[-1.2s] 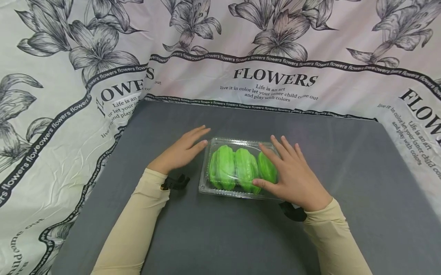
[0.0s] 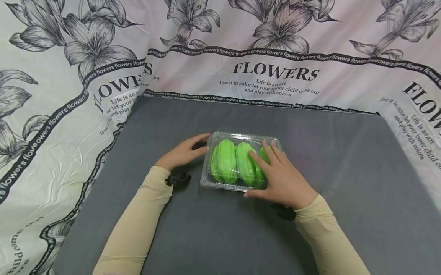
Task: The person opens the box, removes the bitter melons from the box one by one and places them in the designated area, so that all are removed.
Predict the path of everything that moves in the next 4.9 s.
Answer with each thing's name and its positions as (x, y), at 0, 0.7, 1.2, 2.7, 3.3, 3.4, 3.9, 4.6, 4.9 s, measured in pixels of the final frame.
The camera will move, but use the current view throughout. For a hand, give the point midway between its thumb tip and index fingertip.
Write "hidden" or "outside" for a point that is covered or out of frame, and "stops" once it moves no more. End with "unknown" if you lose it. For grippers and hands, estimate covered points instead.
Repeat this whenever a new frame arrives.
right hand: (251, 172) (250, 169) (253, 172) (270, 171) (273, 172) (273, 174) (272, 177) (275, 177) (276, 176)

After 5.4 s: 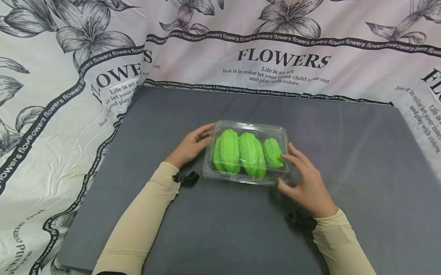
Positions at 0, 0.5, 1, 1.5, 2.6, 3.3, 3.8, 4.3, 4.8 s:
clear plastic clamshell box: (246, 153) (246, 152) (248, 151) (248, 150) (250, 138) (249, 132) stops
right hand: (284, 167) (284, 164) (286, 154) (293, 140) (298, 116) (293, 110) (289, 112) (286, 113) (285, 115)

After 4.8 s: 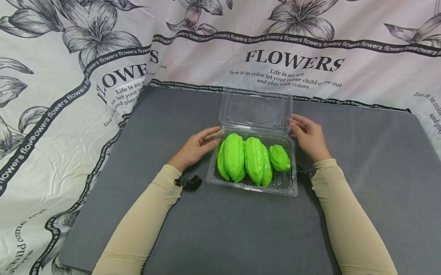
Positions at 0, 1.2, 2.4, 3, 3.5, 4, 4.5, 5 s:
right hand: (293, 119) (292, 121) (289, 139) (279, 148) (279, 155) (286, 160) (289, 159) (293, 157)

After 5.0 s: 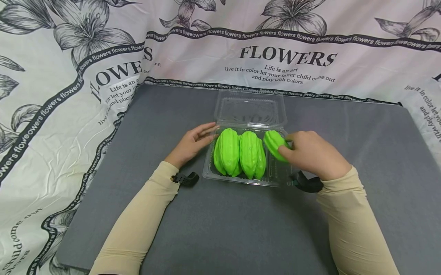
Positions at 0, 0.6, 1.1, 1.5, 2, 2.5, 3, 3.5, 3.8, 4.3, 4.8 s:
green bitter melon: (277, 146) (290, 132) (304, 122) (305, 123) (302, 126) (301, 127) stops
right hand: (288, 152) (301, 136) (315, 127) (313, 124) (310, 127) (308, 130) (308, 130) (305, 132) (304, 134) (306, 134) (312, 125)

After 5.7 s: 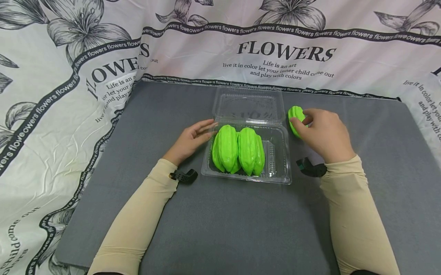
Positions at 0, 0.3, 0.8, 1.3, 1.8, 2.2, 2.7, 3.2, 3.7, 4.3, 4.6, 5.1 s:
green bitter melon: (247, 150) (247, 150) (247, 150) (247, 150) (247, 150) (247, 150) (248, 150) (249, 150) (251, 147) (261, 140) (265, 137) (276, 129)
right hand: (299, 116) (293, 119) (279, 130) (266, 132) (257, 146) (252, 149) (249, 151) (250, 148) (251, 142) (263, 140) (267, 131) (279, 126)

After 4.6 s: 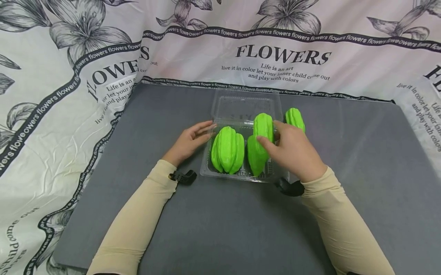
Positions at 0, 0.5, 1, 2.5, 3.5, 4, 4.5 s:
green bitter melon: (263, 137) (274, 130) (285, 123) (314, 114) (316, 118) (314, 123) (312, 126)
right hand: (265, 132) (277, 127) (287, 121) (319, 106) (323, 111) (321, 116) (318, 118)

